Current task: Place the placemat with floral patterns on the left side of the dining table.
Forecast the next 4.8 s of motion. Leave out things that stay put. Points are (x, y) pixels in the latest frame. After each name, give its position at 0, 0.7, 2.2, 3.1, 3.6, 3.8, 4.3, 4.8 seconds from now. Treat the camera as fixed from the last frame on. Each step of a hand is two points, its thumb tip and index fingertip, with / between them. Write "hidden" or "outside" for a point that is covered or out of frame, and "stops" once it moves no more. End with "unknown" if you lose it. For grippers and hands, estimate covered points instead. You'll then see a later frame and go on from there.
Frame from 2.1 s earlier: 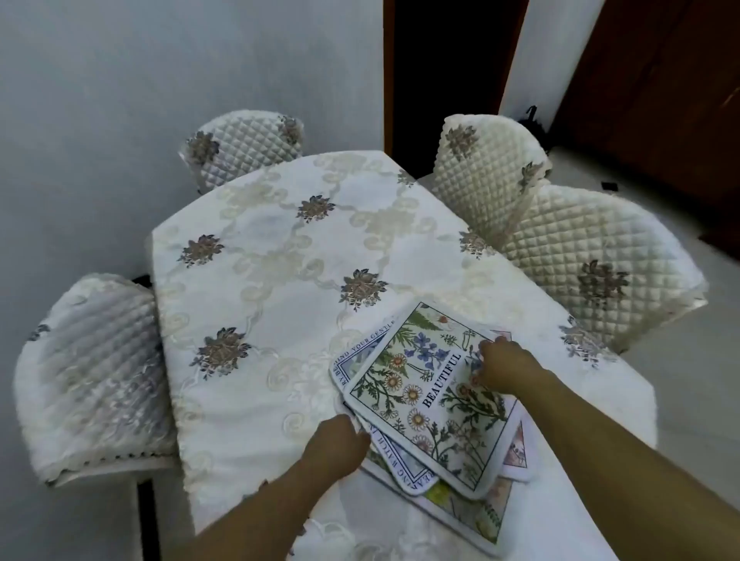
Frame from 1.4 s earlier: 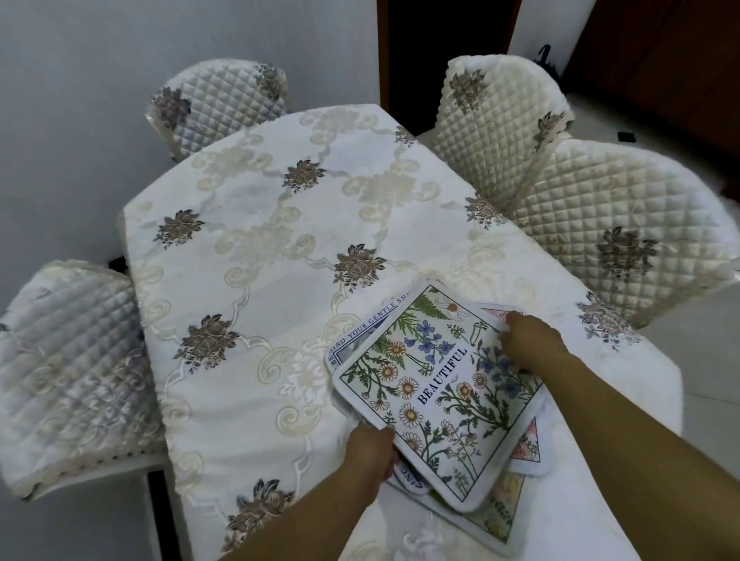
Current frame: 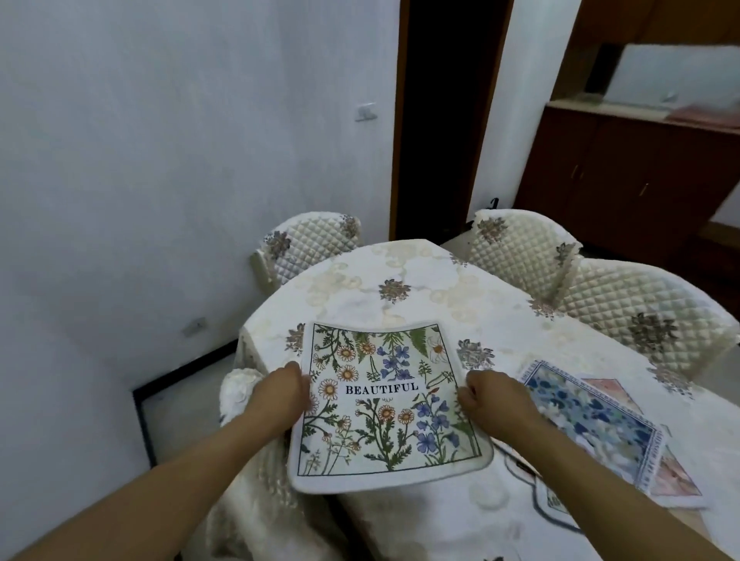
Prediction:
white wildflower placemat with BEAUTIFUL text: (386, 403) (342, 347) (309, 255) (373, 275) (370, 314) (369, 324) (353, 337) (356, 341)
left hand: (302, 378)/(293, 387) (271, 297)/(262, 304) (258, 196)/(257, 199) (353, 191)/(351, 191) (372, 222)/(370, 220) (379, 229)/(379, 227) (376, 243)/(376, 247) (379, 260)/(380, 258)
right hand: (461, 387)/(479, 401) (379, 330)/(386, 342) (300, 231)/(295, 235) (315, 228)/(303, 227) (308, 255)/(296, 250) (313, 258)/(303, 251) (312, 273)/(306, 269) (314, 282)/(307, 285)

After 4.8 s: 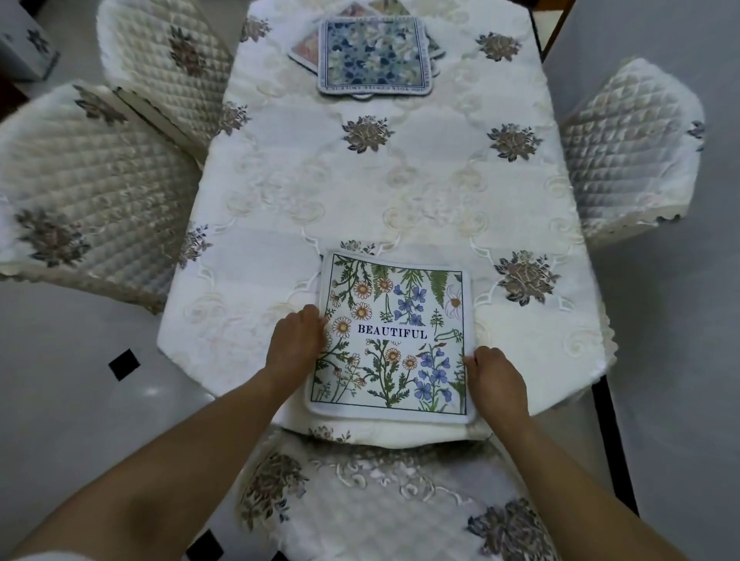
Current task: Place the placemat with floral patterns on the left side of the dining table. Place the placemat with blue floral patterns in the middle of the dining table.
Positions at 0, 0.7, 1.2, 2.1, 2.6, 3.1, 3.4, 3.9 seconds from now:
white wildflower placemat with BEAUTIFUL text: (391, 339) (392, 341) (393, 341) (379, 303) stops
left hand: (322, 317)/(312, 326) (332, 345)/(322, 326) (352, 375)/(339, 337) (4, 318)/outside outside outside outside outside
right hand: (470, 354)/(477, 369) (462, 366)/(463, 349) (453, 379)/(445, 358) (153, 280)/(172, 269) (17, 212)/(30, 199) outside outside outside

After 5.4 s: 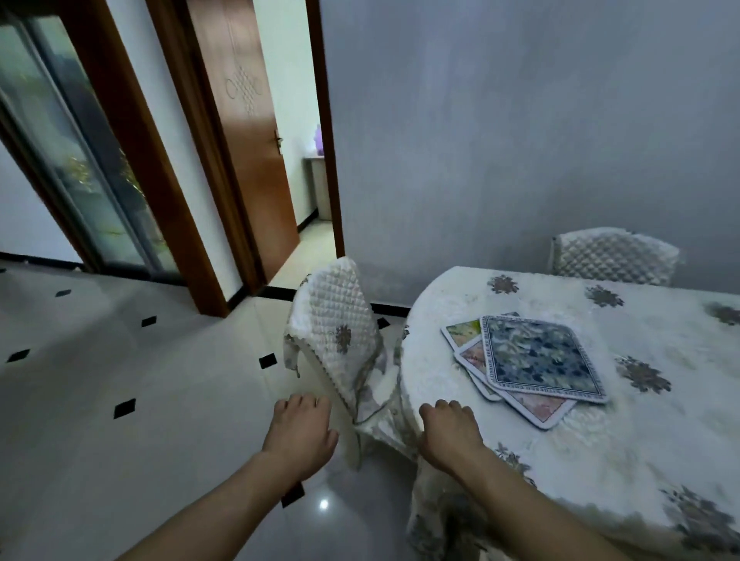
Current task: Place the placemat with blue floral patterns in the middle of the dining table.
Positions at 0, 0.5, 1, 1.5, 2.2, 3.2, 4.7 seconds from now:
blue floral placemat: (539, 356) (539, 356) (539, 356) (533, 357) (534, 353) (347, 268) (354, 202)
left hand: (335, 427)/(323, 415) (390, 341)/(388, 329) (451, 339)/(445, 328) (494, 347)/(485, 347) (490, 338)/(488, 345) (296, 257)/(295, 261) (327, 185)/(325, 189)
right hand: (432, 432)/(431, 420) (486, 404)/(493, 401) (549, 396)/(557, 395) (594, 376)/(604, 378) (599, 357)/(602, 363) (385, 266)/(388, 274) (369, 198)/(368, 202)

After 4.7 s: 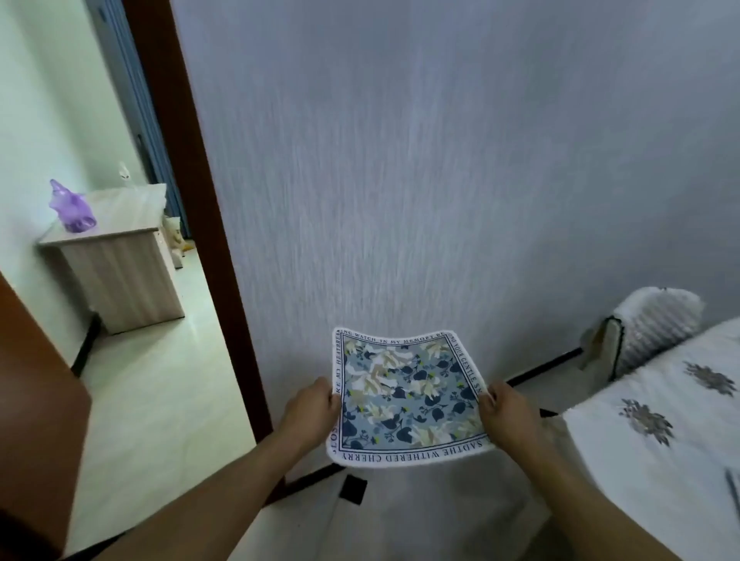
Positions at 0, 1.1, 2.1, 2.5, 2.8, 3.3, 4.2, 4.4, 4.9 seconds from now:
blue floral placemat: (405, 396) (572, 304) outside outside outside outside (729, 386) (732, 381) (732, 380)
left hand: (339, 390)/(334, 400) (534, 277)/(529, 281) (731, 273)/(723, 273) outside outside outside (715, 344)/(728, 349) (716, 339)/(731, 343) outside
right hand: (482, 393)/(490, 407) (631, 340)/(625, 345) outside outside outside/(731, 349) (709, 360)/(699, 361) (686, 370)/(692, 378) (693, 366)/(694, 373) (716, 343)/(715, 348)

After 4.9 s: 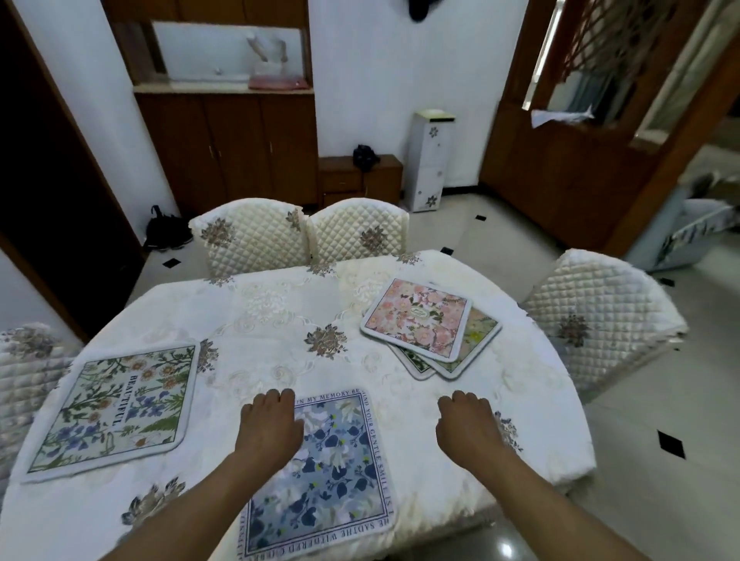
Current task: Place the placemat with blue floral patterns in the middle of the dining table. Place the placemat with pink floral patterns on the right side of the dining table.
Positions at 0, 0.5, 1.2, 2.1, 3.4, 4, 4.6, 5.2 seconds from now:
pink floral placemat: (417, 317) (417, 317) (417, 317) (417, 317) (428, 310) (507, 265) (615, 235) (638, 208)
left hand: (301, 418)/(288, 406) (385, 426)/(363, 407) (481, 386)/(464, 379) (459, 350)/(444, 351) (421, 323)/(426, 326) (499, 274)/(503, 281) (600, 231)/(603, 236) (621, 199)/(623, 202)
right hand: (446, 418)/(446, 418) (532, 385)/(531, 383) (588, 350)/(592, 350) (524, 298)/(526, 296) (450, 273)/(452, 279) (546, 233)/(555, 237) (666, 216)/(671, 222) (685, 196)/(688, 201)

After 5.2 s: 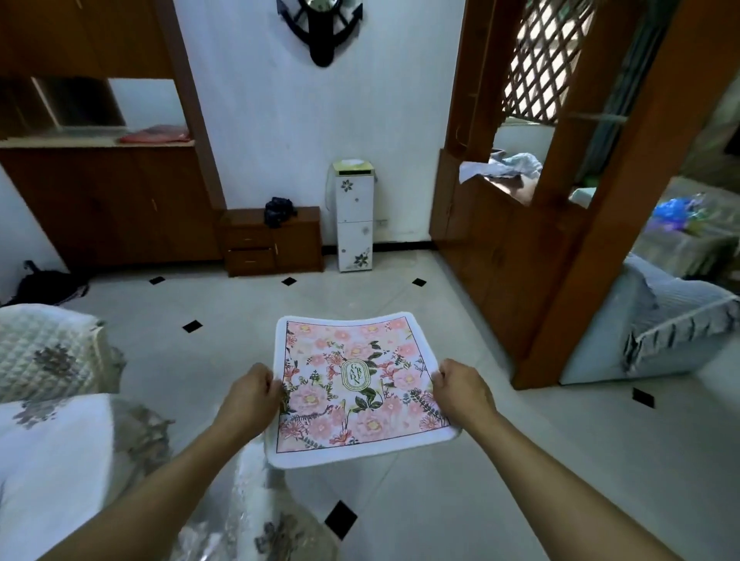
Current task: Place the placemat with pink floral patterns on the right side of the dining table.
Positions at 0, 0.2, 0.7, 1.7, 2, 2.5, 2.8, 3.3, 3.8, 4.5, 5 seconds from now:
pink floral placemat: (356, 383) (367, 342) (366, 295) (244, 230) (195, 225) (73, 232) outside outside outside outside outside
left hand: (275, 379)/(267, 389) (299, 336)/(293, 345) (317, 291)/(315, 296) (206, 233)/(206, 235) (161, 227)/(162, 229) (44, 235)/(51, 234) outside outside outside outside outside
right hand: (437, 372)/(442, 382) (436, 331)/(441, 340) (418, 281)/(422, 289) (276, 211)/(281, 213) (224, 205)/(230, 206) (101, 210)/(109, 209) (34, 213)/(42, 213) outside outside outside outside

